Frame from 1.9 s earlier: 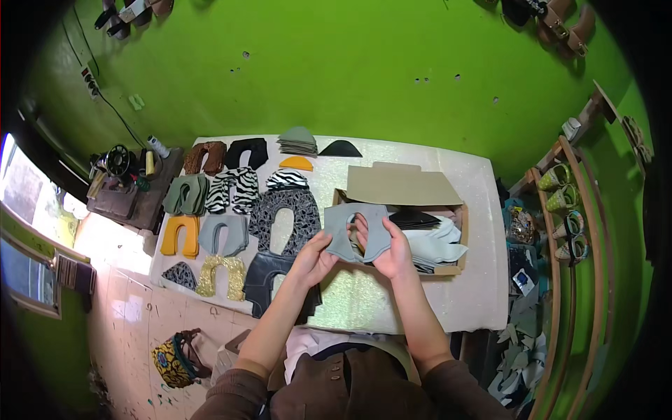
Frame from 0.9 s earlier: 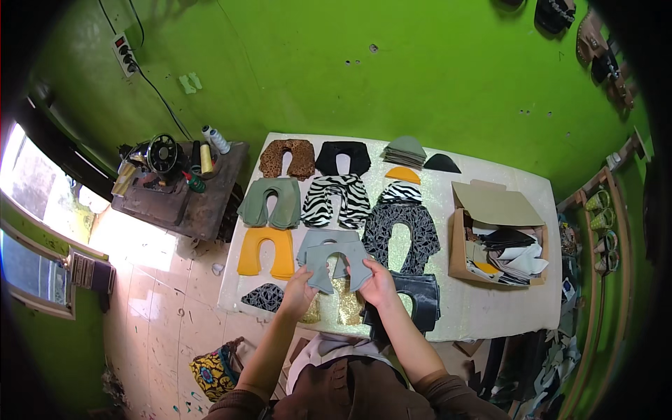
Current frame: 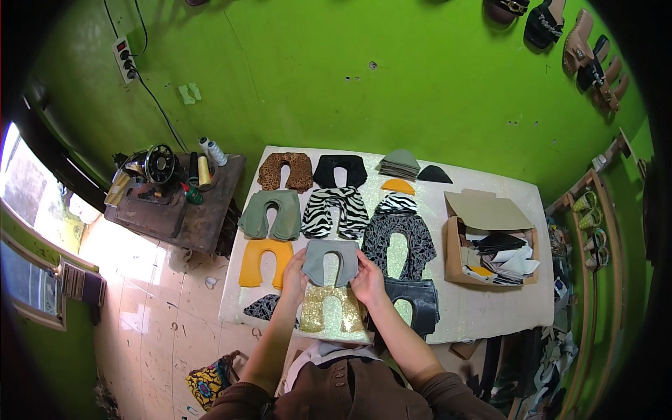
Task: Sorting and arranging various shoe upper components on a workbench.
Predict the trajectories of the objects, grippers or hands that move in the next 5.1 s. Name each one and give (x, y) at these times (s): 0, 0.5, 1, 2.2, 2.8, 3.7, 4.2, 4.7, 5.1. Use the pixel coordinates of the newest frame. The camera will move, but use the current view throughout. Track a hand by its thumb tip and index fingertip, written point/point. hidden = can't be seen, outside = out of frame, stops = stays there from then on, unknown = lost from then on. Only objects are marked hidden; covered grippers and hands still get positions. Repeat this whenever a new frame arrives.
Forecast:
stack of black toe caps: (499, 243) (499, 243) (499, 243) (499, 243) (497, 249) (496, 264) (506, 268) (492, 270) (484, 260)
left hand: (303, 258)/(306, 249) (309, 269)/(302, 253) (360, 279)/(360, 262) (474, 264)/(474, 259) (475, 262)/(475, 258) (479, 273)/(483, 258) (483, 277)/(490, 269) (484, 248)/(485, 239) (468, 241)/(473, 240)
right hand: (362, 255)/(355, 249) (377, 265)/(374, 253) (417, 278)/(414, 264) (516, 244)/(518, 237) (508, 251)/(509, 243) (507, 269)/(509, 261) (514, 266)/(523, 251) (493, 274)/(485, 257) (484, 280)/(485, 248)

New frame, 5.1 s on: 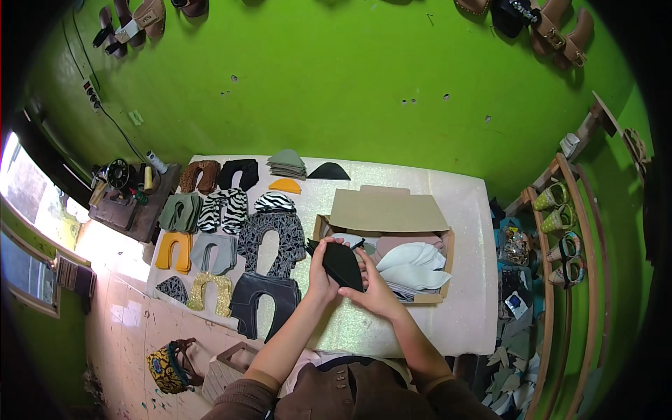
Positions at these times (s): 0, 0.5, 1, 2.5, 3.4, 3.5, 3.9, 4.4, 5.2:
stack of black toe caps: (342, 265) (340, 236) (349, 182) (332, 172) stops
left hand: (321, 242)/(334, 241) (320, 222)/(325, 211) (314, 192)/(310, 187) (329, 182)/(331, 178) (356, 220)/(354, 215) (352, 226)/(351, 223) (333, 244)/(338, 231) (328, 249)/(331, 239) (345, 250)/(346, 251)
right hand: (344, 288)/(358, 252) (359, 244)/(357, 228) (365, 183)/(363, 176) (345, 191)/(339, 175) (363, 223)/(361, 218) (360, 231)/(357, 224) (340, 255)/(336, 246) (342, 251)/(339, 245) (385, 240)/(382, 234)

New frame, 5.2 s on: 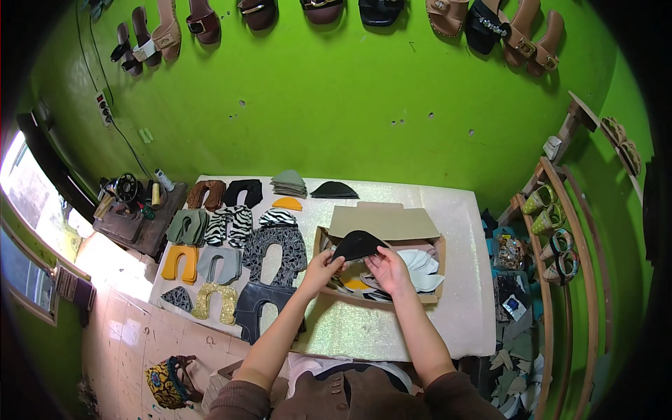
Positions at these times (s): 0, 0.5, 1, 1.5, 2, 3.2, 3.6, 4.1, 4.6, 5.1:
single black toe cap: (358, 246) (349, 235) (335, 194) stops
yellow toe cap: (356, 283) (356, 283) (356, 283) (356, 283) (356, 283) (356, 283) (350, 286) (351, 269) (351, 255) (338, 247)
left hand: (343, 258)/(344, 259) (328, 247)/(325, 246) (317, 206)/(314, 200) (319, 199)/(315, 198) (318, 198)/(316, 192) (346, 265)/(349, 259) (342, 272)/(346, 264) (340, 269)/(342, 257) (353, 272)/(347, 248) (331, 256)/(335, 249)
right hand: (380, 248)/(377, 243) (373, 246)/(374, 241) (354, 203)/(355, 193) (350, 197)/(349, 190) (352, 204)/(353, 195) (367, 274)/(367, 272) (356, 294)/(355, 284) (359, 271)/(360, 268) (360, 258)/(359, 257) (356, 292)/(357, 286)

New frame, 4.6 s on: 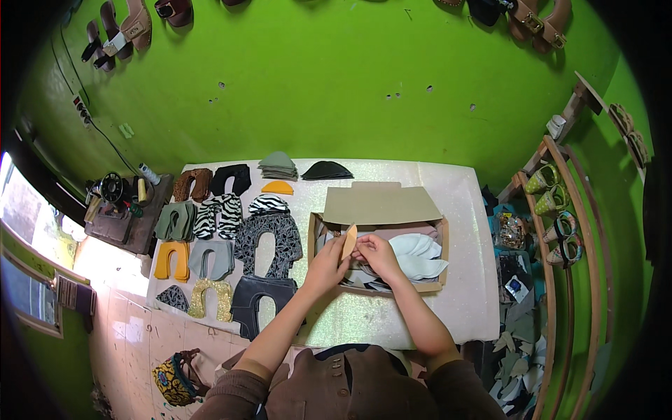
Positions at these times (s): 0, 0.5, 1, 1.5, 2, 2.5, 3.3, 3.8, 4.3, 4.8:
yellow toe cap: (349, 243) (334, 235) (331, 238) (330, 233) (330, 233) (330, 233) (330, 233) (331, 239) (332, 245) (335, 244)
zebra-print toe cap: hidden hidden hidden (354, 255) (343, 252) (320, 250) (270, 208) stops
left hand: (351, 260)/(344, 235) (327, 244)/(331, 236) (327, 244)/(331, 236) (336, 246)/(337, 239) (328, 251)/(328, 247) (301, 254)/(302, 249) (256, 214)/(255, 207) (271, 220)/(268, 210) (324, 232)/(326, 226) (322, 235)/(318, 231)
right hand: (357, 245)/(356, 244) (355, 280)/(355, 273) (356, 275)/(360, 269) (364, 250)/(364, 250) (357, 254)/(358, 249) (339, 253)/(338, 239) (287, 211)/(285, 203) (318, 234)/(317, 226) (339, 246)/(343, 238) (339, 244)/(339, 240)

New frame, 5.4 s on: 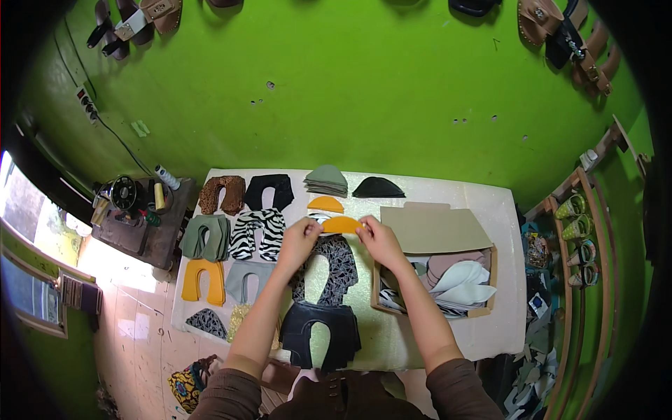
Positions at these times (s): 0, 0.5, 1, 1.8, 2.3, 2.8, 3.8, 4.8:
yellow toe cap: (340, 225) (320, 203) stops
left hand: (321, 228)/(316, 229) (307, 204)/(306, 203) (311, 209)/(310, 208) (336, 228)/(338, 222) (415, 274)/(413, 264) (429, 286)/(426, 275) (420, 292)/(420, 284) (418, 289)/(421, 281)
right hand: (358, 231)/(361, 226) (336, 211)/(331, 206) (340, 214)/(338, 210) (349, 232)/(347, 231) (419, 272)/(416, 269) (449, 273)/(443, 265) (445, 280)/(445, 271) (453, 268)/(451, 261)

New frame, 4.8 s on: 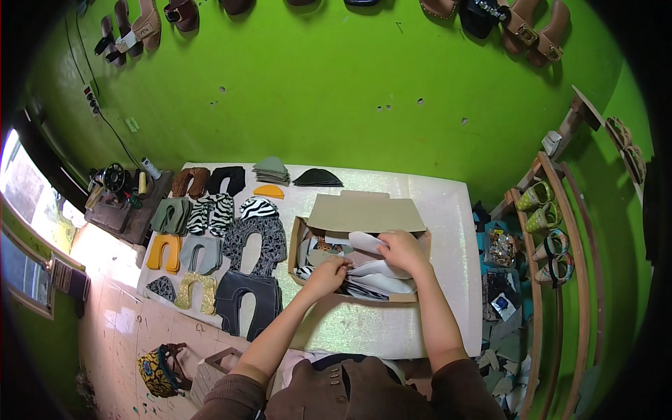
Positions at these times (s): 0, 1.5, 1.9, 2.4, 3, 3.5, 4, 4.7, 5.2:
bunch of dusty-pink shoe uppers: (373, 247) (373, 252) (370, 252) (369, 247) (386, 234) (354, 238) (346, 249) (350, 262) (343, 260)
left hand: (343, 270)/(349, 264) (349, 279)/(355, 272) (361, 248)/(367, 255) (352, 261)/(353, 252) (351, 246)/(342, 232) (332, 233)/(345, 230) (311, 224)/(340, 231) (323, 231)/(350, 240) (313, 231)/(342, 244)
right hand: (378, 249)/(378, 244) (382, 246)/(386, 243) (371, 253)/(377, 252) (378, 242)/(383, 240) (388, 225)/(390, 221) (362, 231)/(353, 230) (367, 229)/(369, 217) (359, 236)/(359, 228) (375, 242)/(370, 236)

